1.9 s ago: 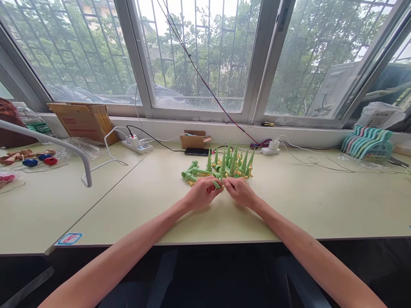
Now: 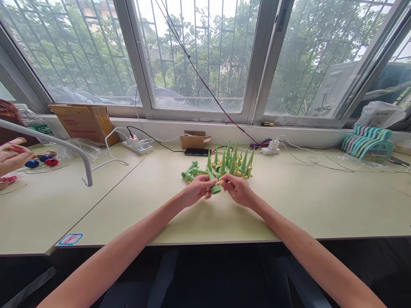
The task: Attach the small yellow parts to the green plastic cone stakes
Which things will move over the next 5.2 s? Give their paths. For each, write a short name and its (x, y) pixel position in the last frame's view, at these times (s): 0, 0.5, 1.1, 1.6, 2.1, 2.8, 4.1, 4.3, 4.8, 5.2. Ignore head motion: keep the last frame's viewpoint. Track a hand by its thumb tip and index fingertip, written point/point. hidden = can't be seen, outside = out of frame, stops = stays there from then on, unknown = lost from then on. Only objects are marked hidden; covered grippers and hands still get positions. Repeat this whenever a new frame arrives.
left hand: (219, 182)/(217, 185) (222, 186)/(219, 188) (221, 189)/(220, 190) (221, 189)/(219, 191) (221, 189)/(219, 191) (221, 190)/(218, 192) (221, 189)/(219, 192) (221, 189)/(219, 191) (221, 181)/(216, 186) (221, 184)/(218, 186)
right hand: (222, 183)/(221, 187) (223, 183)/(226, 190) (223, 183)/(228, 191) stops

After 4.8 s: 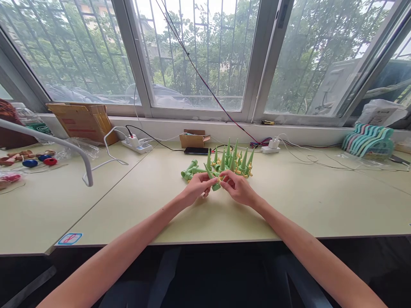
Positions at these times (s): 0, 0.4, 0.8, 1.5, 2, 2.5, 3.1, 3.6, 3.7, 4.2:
left hand: (221, 180)/(216, 185) (221, 183)/(218, 185) (221, 184)/(218, 186) (221, 190)/(218, 191) (221, 191)/(219, 192) (223, 192)/(218, 195) (222, 184)/(219, 186) (222, 185)/(219, 188) (222, 185)/(219, 188) (221, 188)/(215, 192)
right hand: (221, 182)/(220, 180) (222, 183)/(221, 183) (221, 183)/(221, 184) (223, 183)/(227, 189) (223, 184)/(230, 190) (223, 183)/(230, 192) (221, 183)/(219, 183) (221, 186)/(219, 188) stops

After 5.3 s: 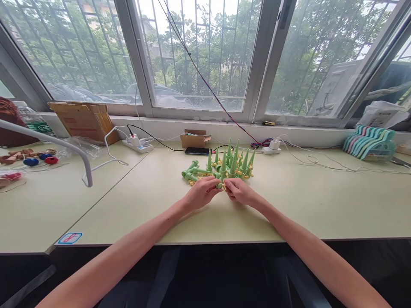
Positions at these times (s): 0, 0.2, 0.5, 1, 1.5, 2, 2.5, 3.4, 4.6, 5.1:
left hand: (222, 189)/(221, 190) (223, 187)/(220, 189) (223, 184)/(221, 185) (223, 188)/(222, 187) (223, 191)/(223, 191) (224, 188)/(222, 190) (225, 191)/(219, 192) (226, 191)/(222, 192) (221, 177)/(216, 188) (221, 179)/(219, 190)
right hand: (223, 180)/(229, 191) (223, 179)/(229, 190) (223, 180)/(229, 189) (223, 182)/(231, 191) (224, 179)/(235, 192) (223, 179)/(230, 190) (222, 182)/(231, 190) (223, 182)/(231, 191) (221, 183)/(231, 190) (220, 190)/(226, 195)

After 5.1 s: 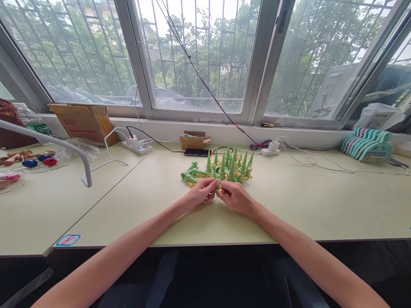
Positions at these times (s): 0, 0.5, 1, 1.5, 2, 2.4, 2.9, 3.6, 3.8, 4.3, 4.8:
green plastic cone stake: (218, 186) (217, 187) (213, 183) (210, 183) stops
left hand: (220, 180)/(218, 191) (220, 181)/(217, 191) (217, 175)/(209, 185) (214, 181)/(207, 185) (208, 182)/(207, 184) (210, 184)/(208, 187) (212, 187)/(210, 185) (212, 188)/(214, 187) stops
right hand: (219, 191)/(225, 197) (219, 192)/(221, 197) (218, 190)/(223, 190) (222, 190)/(217, 185) (220, 191)/(213, 185) (221, 190)/(218, 191) (223, 186)/(224, 189) (223, 188)/(224, 190) (223, 189)/(224, 190) (221, 188)/(220, 186) (219, 189)/(220, 191)

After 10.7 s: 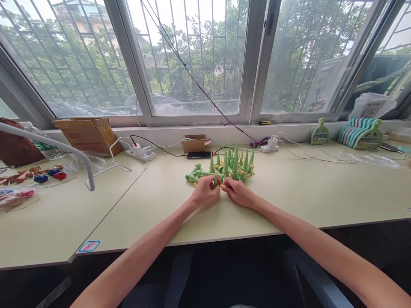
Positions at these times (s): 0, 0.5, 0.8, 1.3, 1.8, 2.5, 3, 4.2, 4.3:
green plastic cone stake: (193, 180) (193, 180) (193, 180) (193, 180) (193, 180) (193, 180) hidden (203, 186) (203, 186)
left hand: (217, 187)/(220, 187) (219, 190)/(221, 188) (219, 189)/(221, 188) (218, 190)/(221, 188) (219, 189)/(221, 188) (216, 184)/(218, 178) (206, 175)/(208, 174) (207, 174)/(208, 181) (206, 172)/(208, 178)
right hand: (224, 188)/(225, 190) (224, 186)/(229, 193) (224, 188)/(225, 189) (225, 187)/(227, 190) (225, 187)/(226, 191) (225, 186)/(228, 190) (225, 185)/(229, 189) (229, 182)/(227, 176) (229, 182)/(227, 177)

